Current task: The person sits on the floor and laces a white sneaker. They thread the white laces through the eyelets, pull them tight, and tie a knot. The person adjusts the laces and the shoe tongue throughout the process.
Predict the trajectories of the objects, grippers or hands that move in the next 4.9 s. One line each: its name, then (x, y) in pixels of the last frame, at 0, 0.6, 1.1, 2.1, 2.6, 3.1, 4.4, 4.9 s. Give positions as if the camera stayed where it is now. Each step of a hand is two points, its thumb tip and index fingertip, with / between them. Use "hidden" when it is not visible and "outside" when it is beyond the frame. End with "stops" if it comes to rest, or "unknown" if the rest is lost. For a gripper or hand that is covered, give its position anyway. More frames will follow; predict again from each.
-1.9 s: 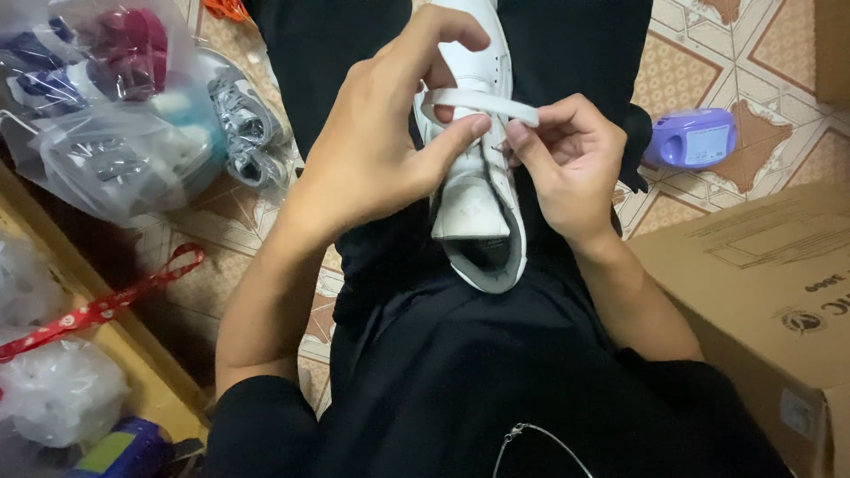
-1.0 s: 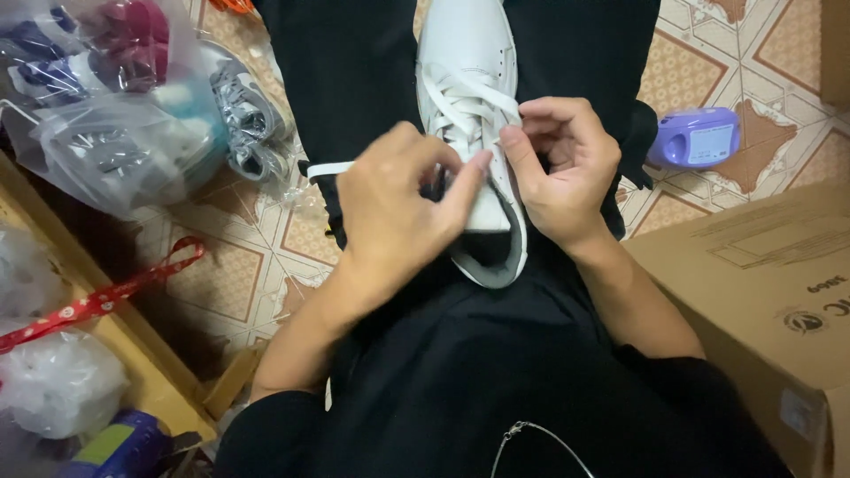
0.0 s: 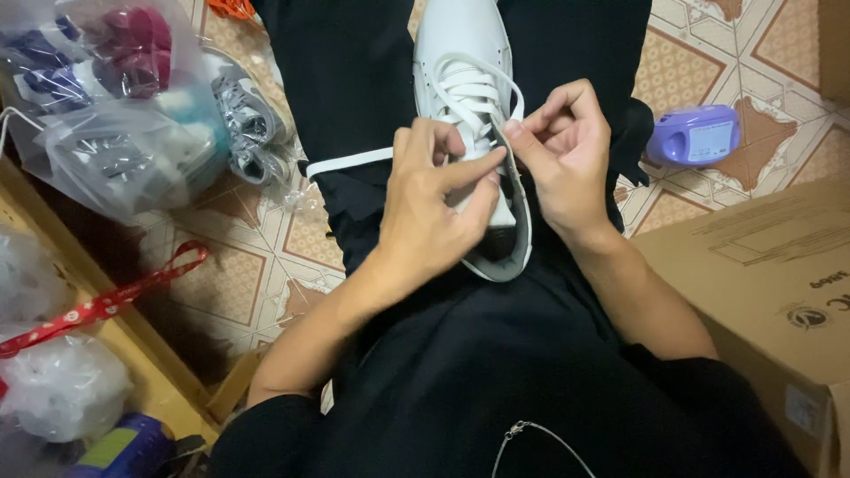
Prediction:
white sneaker: (474, 135) (479, 124) (478, 122) (482, 116) (475, 136) (469, 143) (455, 133) (460, 142)
white shoelace: (473, 96) (474, 89) (473, 86) (478, 81) (473, 102) (459, 135) (423, 150) (449, 138)
left hand: (488, 171)/(506, 149) (487, 154)/(482, 146) (483, 152)/(478, 143) (480, 153)/(475, 147) (468, 167)/(463, 176) (414, 258)/(415, 261) (349, 207)/(345, 175) (425, 171)/(412, 163)
right hand: (508, 121)/(545, 116) (499, 135)/(527, 103) (481, 181)/(525, 115) (500, 157)/(512, 126) (508, 152)/(511, 143) (500, 163)/(499, 106) (449, 196)/(444, 175) (445, 247)/(443, 226)

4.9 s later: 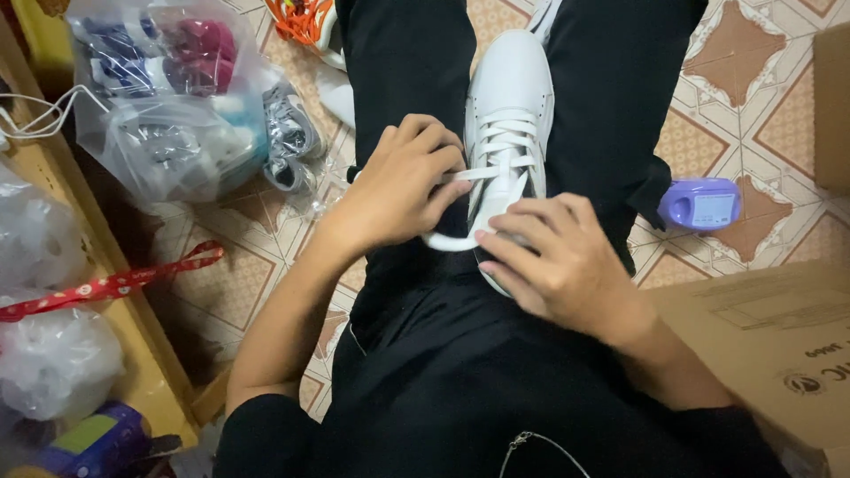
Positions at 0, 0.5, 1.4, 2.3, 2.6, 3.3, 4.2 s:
white shoelace: (494, 162) (516, 155) (505, 151) (495, 156) (494, 160) stops
left hand: (468, 188)/(457, 180) (505, 168)/(483, 192) (470, 169)/(473, 167) (448, 168)/(463, 175) (448, 177)/(456, 182) (452, 171)/(462, 174) (456, 175)/(457, 175)
right hand: (480, 256)/(483, 235) (504, 194)/(512, 153) (572, 157)/(552, 183) (561, 161)/(534, 167) (558, 163)/(532, 170) (545, 150)/(521, 169) (504, 150)/(507, 156)

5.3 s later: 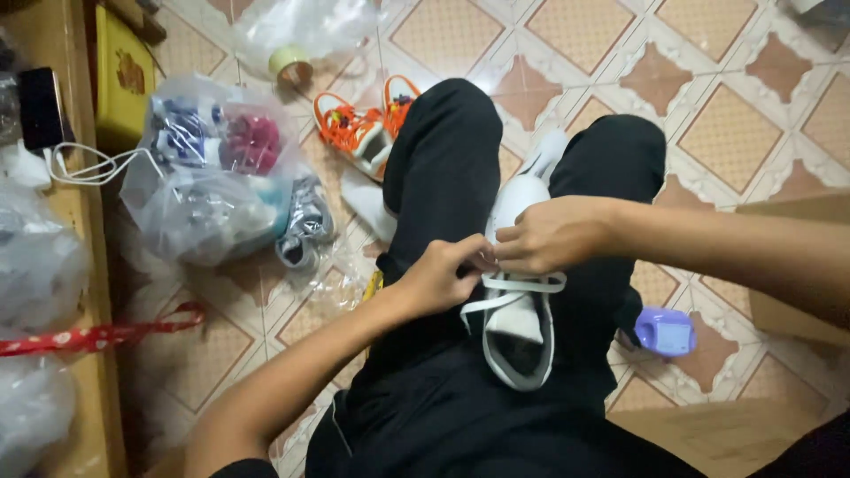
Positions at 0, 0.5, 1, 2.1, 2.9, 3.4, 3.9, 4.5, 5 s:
white shoelace: (515, 285) (515, 276) (504, 285) (519, 284) (498, 286) (500, 284) (499, 259) (510, 258) (506, 233)
left hand: (479, 271)/(491, 261) (492, 276)/(498, 259) (486, 274)/(480, 249) (495, 264)/(494, 265) (503, 285)/(497, 264) (503, 278)/(500, 270) (507, 241)/(503, 240) (509, 242)/(505, 233) (514, 234)/(505, 241)
right hand: (509, 263)/(523, 259) (506, 275)/(511, 264) (501, 274)/(507, 273) (527, 272)/(533, 278) (518, 275)/(530, 274) (523, 274)/(530, 275) (522, 292)/(510, 258) (540, 253)/(533, 254) (513, 268)/(528, 259)

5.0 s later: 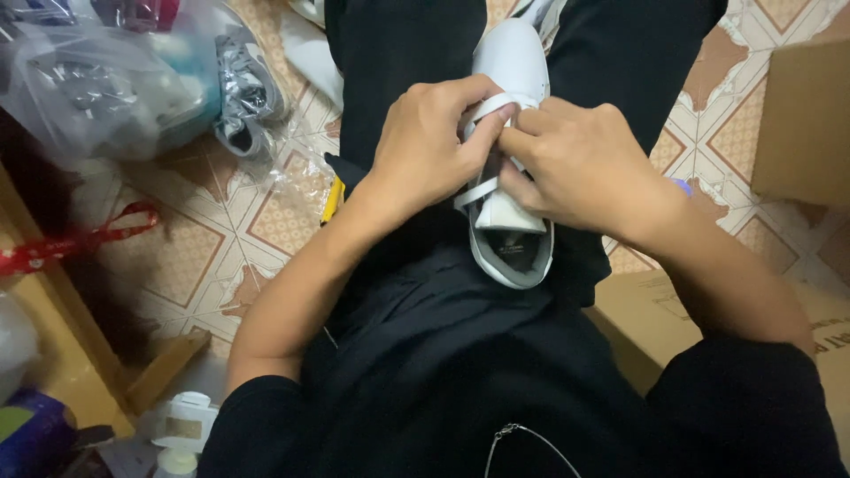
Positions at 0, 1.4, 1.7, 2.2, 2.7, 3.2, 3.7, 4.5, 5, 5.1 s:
white sneaker: (505, 166) (528, 192) (534, 184) (531, 184) (540, 199) (546, 251) (555, 284) (568, 217) (544, 184) (544, 191)
white shoelace: (494, 109) (511, 130) (539, 147) (557, 164) (564, 165) (622, 191) (697, 184) (618, 137) (544, 142) (540, 149)
left hand: (506, 111)/(493, 121) (495, 126)/(496, 127) (505, 134)/(499, 134) (527, 157)/(511, 140) (540, 179)/(543, 137) (598, 207)/(627, 189) (658, 182)/(651, 183) (644, 133)/(629, 142) (569, 130)/(571, 135) (564, 124)/(566, 130)
right hand: (503, 157)/(523, 143) (568, 167)/(526, 160) (663, 184)/(619, 182) (776, 216)/(719, 217) outside/(793, 246) (826, 213)/(776, 233) (825, 160)/(814, 198) (557, 187)/(544, 158) (509, 232)/(527, 208) (512, 219)/(526, 216)

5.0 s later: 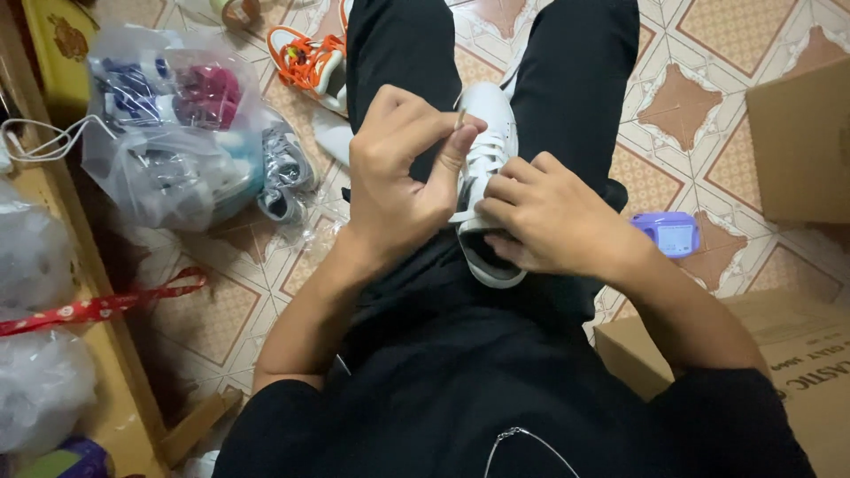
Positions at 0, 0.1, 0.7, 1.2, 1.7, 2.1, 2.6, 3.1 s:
white sneaker: (483, 179) (482, 182) (502, 185) stops
white shoelace: (483, 153) (481, 158) (491, 158) (497, 161) (525, 149) (508, 164) (506, 172) (490, 154)
left hand: (471, 125)/(479, 132) (470, 124)/(477, 130) (478, 103)/(470, 120) (505, 76)/(513, 93) (524, 151)/(531, 149) (493, 118)/(495, 118) (578, 95)/(579, 81) (540, 81)/(536, 77)
right hand: (484, 240)/(495, 217) (483, 228)/(494, 223) (539, 122)/(530, 146) (562, 63)/(538, 118) (589, 85)/(573, 130) (626, 112)/(605, 155) (453, 256)/(450, 265) (430, 241)/(428, 253)

